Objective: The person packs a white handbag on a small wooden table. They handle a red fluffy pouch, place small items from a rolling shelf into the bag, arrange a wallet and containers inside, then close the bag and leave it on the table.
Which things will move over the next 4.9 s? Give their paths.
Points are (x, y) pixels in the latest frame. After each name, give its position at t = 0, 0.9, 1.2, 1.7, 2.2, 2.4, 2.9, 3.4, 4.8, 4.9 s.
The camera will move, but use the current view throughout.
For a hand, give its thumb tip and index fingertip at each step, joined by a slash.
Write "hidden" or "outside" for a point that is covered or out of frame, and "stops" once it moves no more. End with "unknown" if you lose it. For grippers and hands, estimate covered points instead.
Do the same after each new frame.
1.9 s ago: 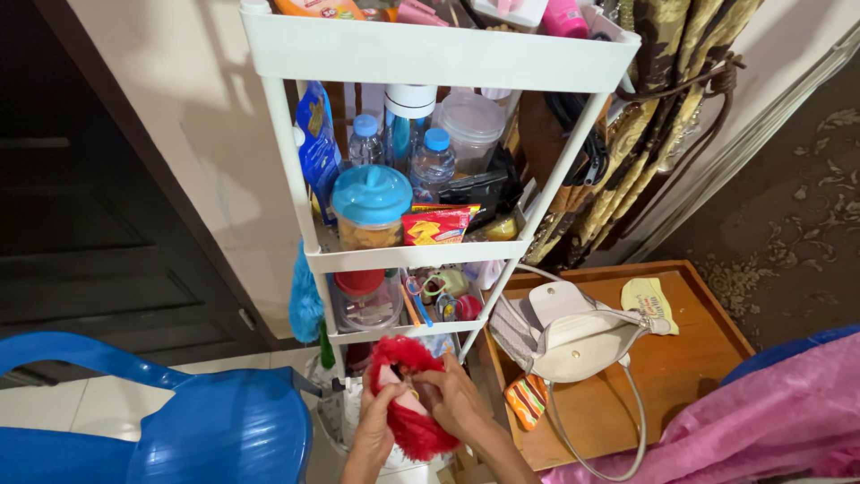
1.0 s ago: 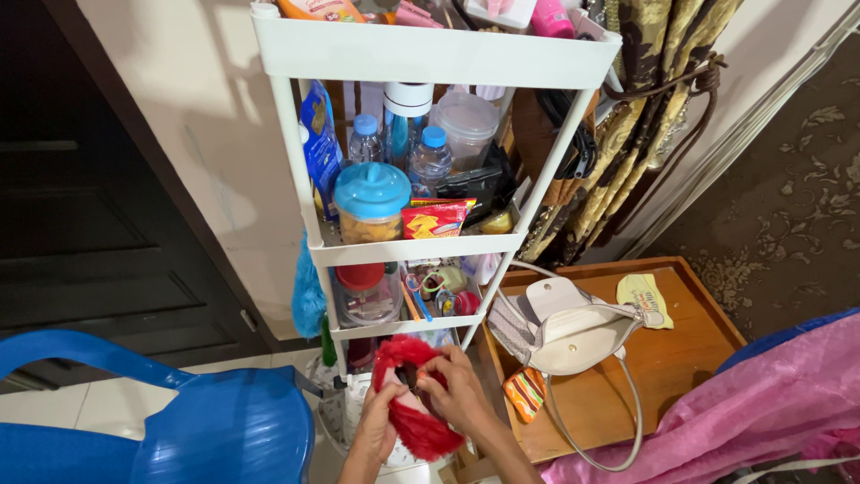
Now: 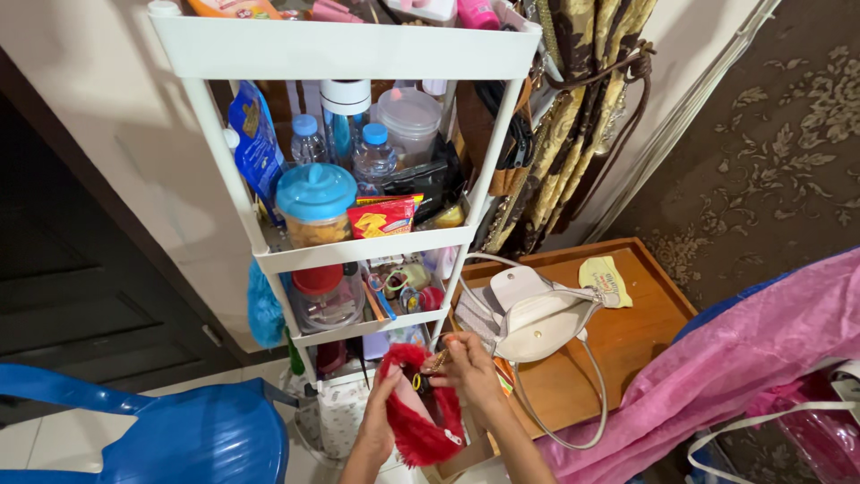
red fluffy pouch: (418, 407) (426, 419) (423, 420) (406, 412) (398, 408) (397, 409) (387, 418) (375, 423) (382, 415) (367, 414)
bunch of keys with yellow ring and orange charm: (425, 372) (438, 396) (434, 397) (423, 377) (406, 378) (409, 381) (432, 351) (434, 358) (419, 383) (405, 381)
left hand: (395, 376)/(397, 359) (420, 387)/(401, 362) (420, 392)/(401, 365) (399, 383)/(386, 359) (386, 373)/(383, 355) (383, 370)/(384, 354) (370, 378)/(373, 362) (360, 382)/(369, 365) (372, 392)/(394, 392) (359, 397)/(383, 397)
right hand: (455, 342)/(446, 341) (440, 405)/(434, 387) (440, 384)/(441, 380) (440, 355)/(440, 355) (415, 368)/(416, 364) (415, 361)/(418, 358) (453, 333)/(447, 346) (450, 340)/(442, 345) (416, 322)/(409, 337) (410, 322)/(397, 334)

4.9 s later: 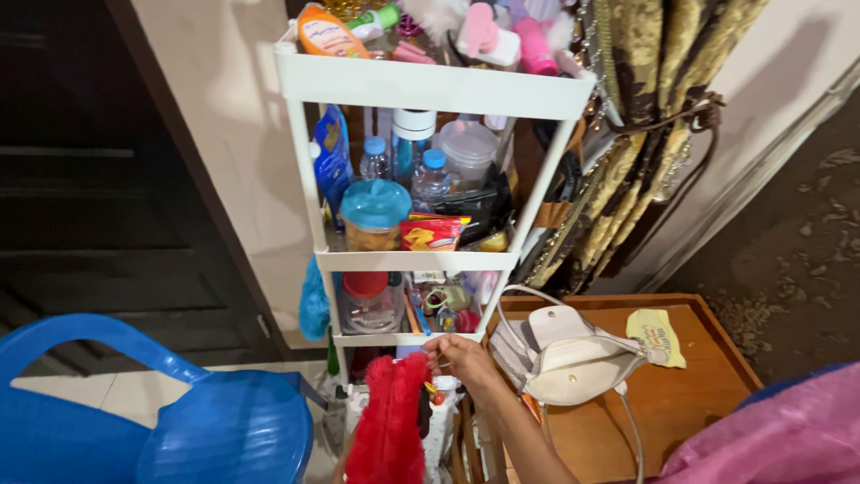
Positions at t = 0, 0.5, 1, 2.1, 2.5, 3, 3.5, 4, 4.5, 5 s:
red fluffy pouch: (390, 419) (367, 406) (350, 396) (328, 405) (381, 404) (501, 373) (560, 349) (568, 298) (554, 267) (557, 267)
bunch of keys with yellow ring and orange charm: (430, 394) (404, 380) (383, 370) (371, 369) (457, 363) (592, 324) (661, 216) (625, 130) (604, 120) (595, 123)
left hand: (385, 401)/(407, 406) (359, 390)/(382, 395) (351, 376)/(377, 379) (328, 355)/(356, 366) (385, 370)/(400, 362) (505, 344)/(515, 340) (558, 307)/(565, 308) (559, 247)/(565, 240) (545, 218)/(532, 206) (551, 216)/(549, 205)
right hand: (443, 338)/(429, 347) (425, 335)/(418, 321) (388, 348)/(384, 353) (384, 350)/(390, 353) (471, 341)/(454, 333) (603, 303)/(595, 295) (670, 193)/(667, 170) (631, 99)/(634, 76) (608, 90)/(607, 68) (602, 106)/(602, 81)

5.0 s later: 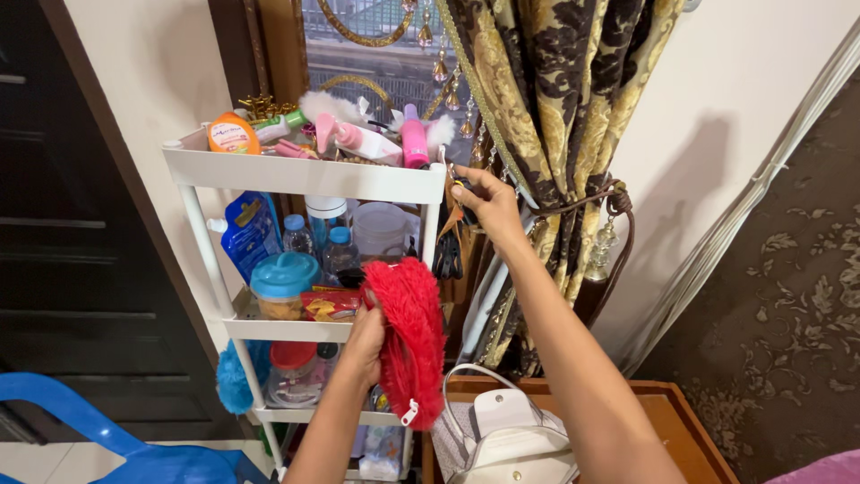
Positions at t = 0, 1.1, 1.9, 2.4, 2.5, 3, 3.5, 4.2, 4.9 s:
red fluffy pouch: (407, 342) (363, 339) (341, 396) (364, 424) (372, 435) (361, 468) (360, 475) (327, 477) outside
bunch of keys with yellow ring and orange charm: (454, 206) (400, 190) hidden hidden hidden hidden hidden hidden hidden
small black-handled scissors: hidden hidden hidden hidden hidden hidden hidden outside (332, 466)
left hand: (397, 291)/(405, 280) (346, 284)/(364, 271) (329, 387)/(350, 333) (342, 434)/(359, 366) (346, 440)/(363, 373) (331, 444)/(354, 439) (329, 479)/(341, 464) (303, 476)/(309, 433) outside/(255, 461)
right hand: (454, 192)/(456, 170) (390, 236)/(394, 235) (358, 414)/(343, 399) (367, 452)/(374, 429) (370, 467)/(380, 445) outside/(358, 465) (386, 483)/(378, 470) outside (333, 481)/(336, 465)

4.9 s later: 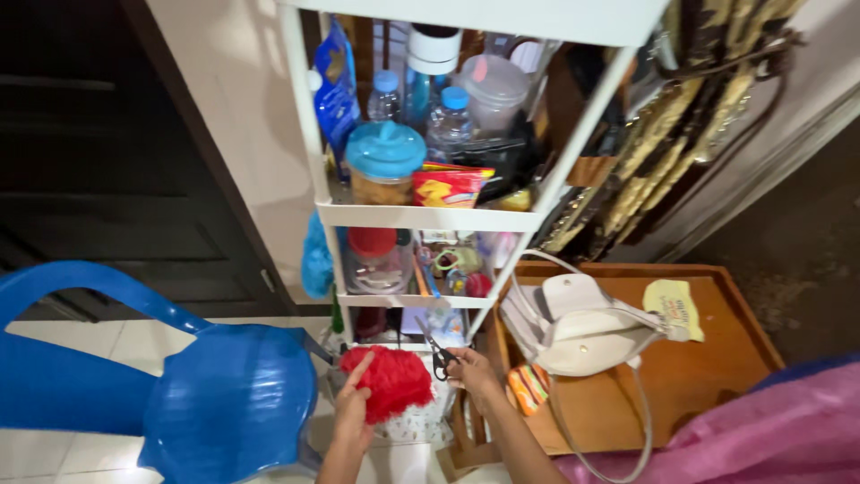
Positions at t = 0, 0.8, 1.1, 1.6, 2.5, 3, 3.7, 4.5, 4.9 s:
red fluffy pouch: (390, 380) (347, 360) (357, 368) (423, 384) (540, 386) outside (561, 480) (565, 467) (576, 478)
small black-handled scissors: (437, 352) (390, 327) stops
left hand: (371, 391)/(371, 351) (330, 369)/(333, 339) (342, 374)/(346, 343) (395, 385)/(411, 357) (545, 321)/(533, 298) (616, 467)/(613, 418) (586, 429)/(587, 409) (614, 445)/(621, 429) (617, 448)/(619, 431)
right hand: (449, 367)/(445, 352) (388, 321)/(399, 302) (393, 334)/(395, 333) (460, 359)/(475, 332) outside/(624, 423) (631, 432)/(627, 411) (615, 416)/(607, 401) (641, 436)/(625, 394) (639, 416)/(629, 397)

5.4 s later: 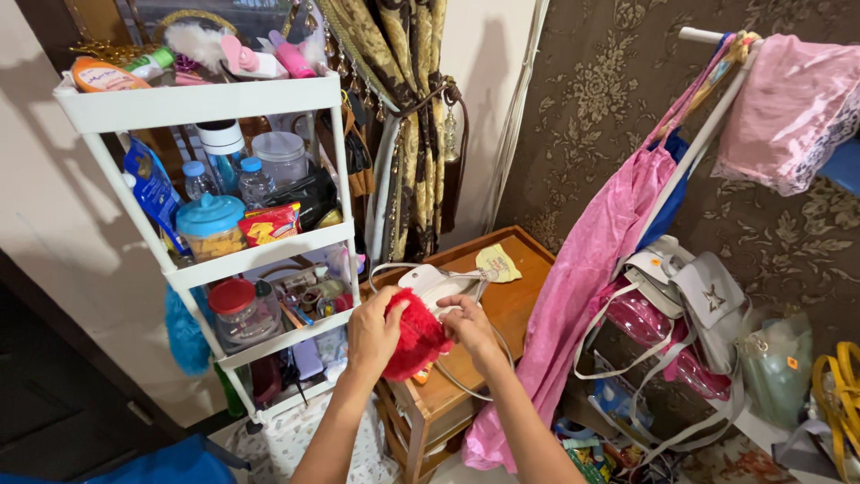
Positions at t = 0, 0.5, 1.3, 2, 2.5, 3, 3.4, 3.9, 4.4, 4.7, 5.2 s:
red fluffy pouch: (413, 336) (404, 323) (366, 335) (357, 341) (320, 330) (296, 357) (208, 331) (84, 301) (67, 275) (54, 253) (48, 207)
left hand: (405, 300)/(400, 290) (382, 281)/(378, 273) (318, 298)/(317, 288) (279, 337)/(283, 322) (224, 300)/(236, 289) (178, 309)/(189, 298) (86, 284)/(101, 272) outside outside outside outside
right hand: (444, 317)/(440, 306) (452, 316)/(447, 311) (422, 333)/(420, 326) (353, 289)/(342, 285) (314, 274)/(312, 258) (259, 273)/(262, 265) (170, 245)/(178, 240) outside outside outside outside

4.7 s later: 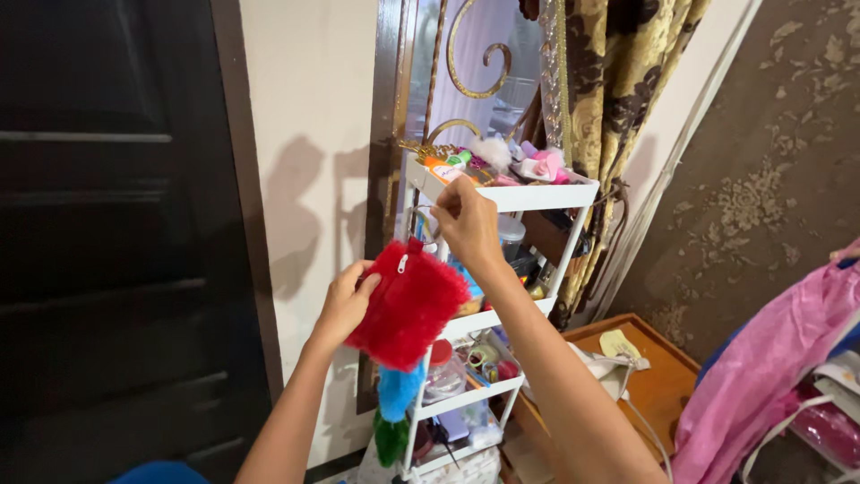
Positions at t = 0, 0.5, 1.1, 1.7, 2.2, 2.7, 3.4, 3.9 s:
red fluffy pouch: (407, 305) (391, 266) (398, 257) (412, 266) stops
left hand: (376, 276)/(376, 268) (365, 217)/(370, 212) (394, 176)/(397, 175) (408, 183)/(407, 182) (399, 186)/(403, 181) (387, 182)/(393, 175) (474, 311)/(486, 309) (567, 420)/(575, 421)
right hand: (433, 210)/(448, 202) (397, 178)/(404, 175) (400, 160)/(397, 156) (436, 160)/(439, 159) (455, 168)/(450, 165) (463, 178)/(455, 175) (596, 328)/(592, 318) (698, 463)/(692, 453)

